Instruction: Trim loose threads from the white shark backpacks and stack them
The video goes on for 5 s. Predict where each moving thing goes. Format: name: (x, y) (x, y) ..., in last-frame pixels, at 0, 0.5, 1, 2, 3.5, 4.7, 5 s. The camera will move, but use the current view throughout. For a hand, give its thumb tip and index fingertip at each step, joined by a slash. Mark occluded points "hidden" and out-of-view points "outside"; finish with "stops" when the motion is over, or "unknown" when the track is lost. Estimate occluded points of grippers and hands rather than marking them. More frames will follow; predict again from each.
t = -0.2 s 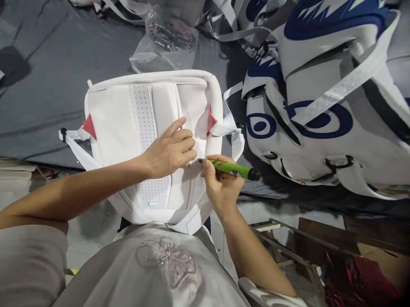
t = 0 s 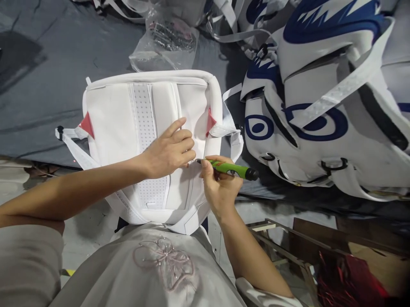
white shark backpack: (152, 149) (154, 151) (187, 151) (193, 184) (196, 185) (200, 192) (199, 191)
green thread trimming tool: (229, 169) (223, 165) (314, 299) (233, 183) (220, 171) (209, 168) (197, 163)
left hand: (190, 156)/(185, 158) (190, 157)/(185, 153) (227, 201)/(215, 182) (189, 158)/(238, 116) (207, 146)/(231, 112) (170, 138)/(214, 108) (169, 136)/(214, 107)
right hand: (202, 161)/(204, 159) (200, 160)/(202, 162) (251, 222)/(265, 211) (219, 176)/(221, 163) (207, 167)/(203, 163) (201, 165)/(197, 156) (190, 161)/(185, 152)

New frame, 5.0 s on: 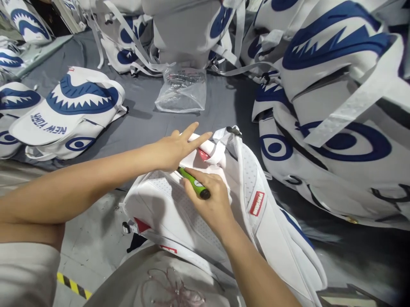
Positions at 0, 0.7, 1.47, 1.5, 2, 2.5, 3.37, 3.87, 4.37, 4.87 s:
white shark backpack: (215, 217) (216, 219) (205, 221) (205, 220) (201, 217) stops
green thread trimming tool: (194, 182) (196, 184) (334, 101) (280, 88) (210, 143) (222, 155) (249, 153) (291, 148) hidden (218, 286)
clear plastic bag of tags: (182, 89) (182, 89) (182, 89) (182, 89) (182, 89) (207, 121) (209, 108) stops
small black and pink tag: hidden hidden hidden hidden hidden hidden (219, 137) (243, 129) (210, 205) (174, 226)
left hand: (172, 158)/(211, 134) (175, 158)/(210, 134) (145, 176)/(189, 148) (140, 180)/(185, 150) (167, 142)/(179, 127) (199, 92)/(196, 95) (169, 124)/(176, 114) (209, 135)/(224, 106) (191, 214)/(193, 207) (166, 214)/(174, 214)
right hand: (187, 180)/(184, 172) (186, 178)/(182, 171) (251, 94)/(229, 88) (251, 94)/(229, 88) (216, 144)/(207, 141) (227, 152)/(222, 144) (233, 139)/(229, 140) (274, 141)/(261, 144) (225, 220)/(215, 219) (198, 235)/(177, 235)

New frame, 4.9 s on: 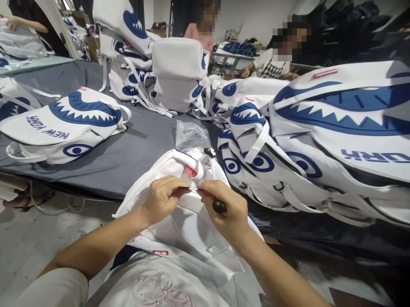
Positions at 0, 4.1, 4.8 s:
white shark backpack: (189, 222) (146, 150) (137, 126)
white shark backpack: (65, 124) (67, 124) (51, 202)
green thread trimming tool: (219, 206) hidden (162, 161)
left hand: (186, 187)/(192, 184) (57, 132)/(47, 135) unknown
right hand: (207, 190)/(198, 190) (160, 176)/(145, 168) (155, 158)/(155, 154)

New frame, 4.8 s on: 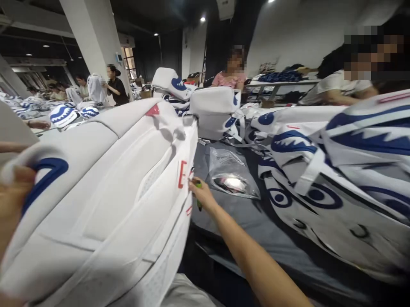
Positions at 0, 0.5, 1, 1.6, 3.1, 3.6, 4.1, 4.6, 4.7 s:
white shark backpack: (177, 153) (177, 144) stops
white shark backpack: (109, 205) (210, 225) (207, 218) (212, 206) (212, 205) (223, 243) (218, 232) (215, 224) (214, 224)
green thread trimming tool: (197, 183) (266, 210) (242, 233) (270, 240) (264, 229) (247, 235) (240, 233) (249, 220) (260, 208)
right hand: (192, 180)/(191, 176) (263, 208)/(256, 201) (248, 231)/(242, 221) (261, 227)/(257, 222) (255, 218)/(255, 205) (232, 219)/(227, 210) (227, 225)/(223, 212) (240, 216)/(237, 205) (244, 208)/(243, 198)

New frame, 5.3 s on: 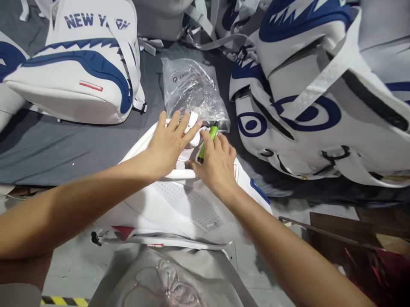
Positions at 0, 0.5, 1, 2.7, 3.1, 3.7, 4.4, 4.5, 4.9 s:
white shark backpack: (183, 192) (187, 192) (188, 193) (177, 170) (180, 182) (189, 191) (191, 191) (193, 191) (185, 191)
green thread trimming tool: (207, 145) (207, 142) (207, 144) hidden (199, 169) (195, 172) (178, 165) (182, 165) (265, 151)
left hand: (176, 158)/(199, 122) (168, 151)/(189, 123) (181, 153)/(200, 124) (162, 151)/(187, 118) (158, 143)/(182, 118) (151, 150)/(181, 120) (149, 147)/(180, 120) stops

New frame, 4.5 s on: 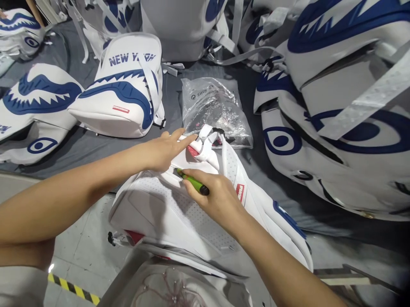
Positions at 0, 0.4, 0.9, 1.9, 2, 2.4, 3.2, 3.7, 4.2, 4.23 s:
white shark backpack: (205, 209) (196, 208) (191, 206) (194, 236) (194, 236) (198, 231) (179, 225) (180, 238) hidden hidden
green thread trimming tool: (192, 182) (281, 179) (232, 133) (275, 201) (269, 217) (206, 179) (228, 209) (244, 231) hidden hidden
small black and pink tag: hidden hidden (223, 134) (227, 188) (218, 197) (188, 174) (165, 169) hidden hidden hidden
left hand: (163, 161)/(195, 136) (165, 159)/(194, 136) (165, 158)/(193, 137) (214, 189)/(218, 184) (204, 196)/(206, 199) (147, 188)/(154, 174) (148, 186)/(135, 158) (147, 202)/(150, 182) unknown
right hand: (184, 180)/(178, 172) (255, 165)/(238, 159) (224, 138)/(229, 134) (241, 192)/(233, 184) (236, 201)/(222, 197) (206, 179)/(194, 175) (173, 171)/(168, 174) (230, 232)/(222, 230) unknown

